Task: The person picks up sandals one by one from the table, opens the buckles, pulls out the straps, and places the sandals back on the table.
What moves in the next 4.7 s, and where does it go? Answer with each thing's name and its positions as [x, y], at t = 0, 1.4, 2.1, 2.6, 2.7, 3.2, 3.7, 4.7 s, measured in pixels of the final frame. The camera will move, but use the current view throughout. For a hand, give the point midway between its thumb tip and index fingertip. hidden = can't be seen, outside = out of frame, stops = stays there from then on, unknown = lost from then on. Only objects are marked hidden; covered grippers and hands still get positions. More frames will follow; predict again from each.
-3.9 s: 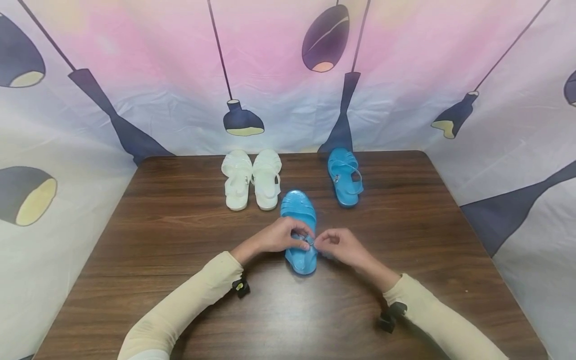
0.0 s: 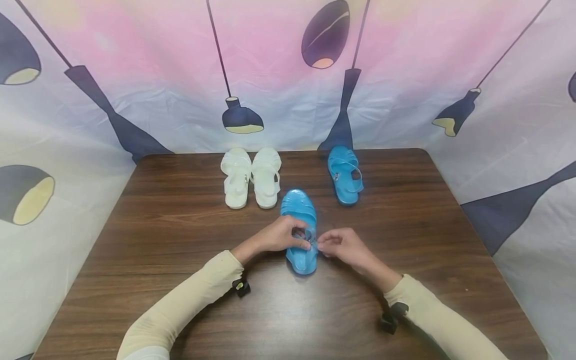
right hand: [311, 246] [309, 243] [309, 236] [310, 237] [310, 236] [324, 230] [334, 246] [302, 240]

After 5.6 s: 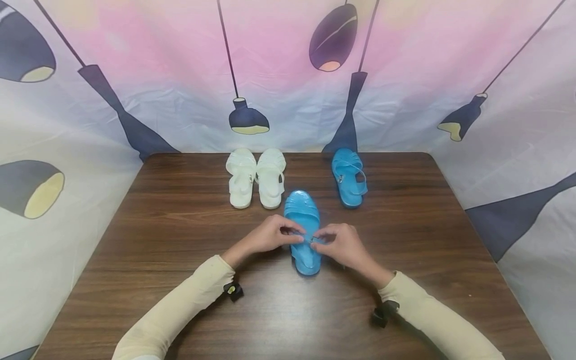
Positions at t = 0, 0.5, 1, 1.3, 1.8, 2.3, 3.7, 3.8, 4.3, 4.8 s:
left hand: [297, 239] [299, 236] [297, 237] [292, 234] [305, 236] [298, 237] [298, 236] [297, 237] [291, 231] [298, 223]

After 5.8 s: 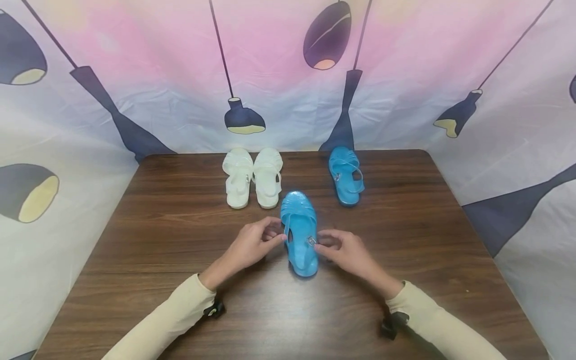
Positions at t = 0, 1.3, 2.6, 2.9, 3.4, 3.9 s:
blue sandal: [301, 234] [305, 233] [313, 182] stops
left hand: [277, 230] [295, 246] [302, 187] [303, 181] stops
right hand: [308, 242] [308, 246] [315, 188] [315, 182] stops

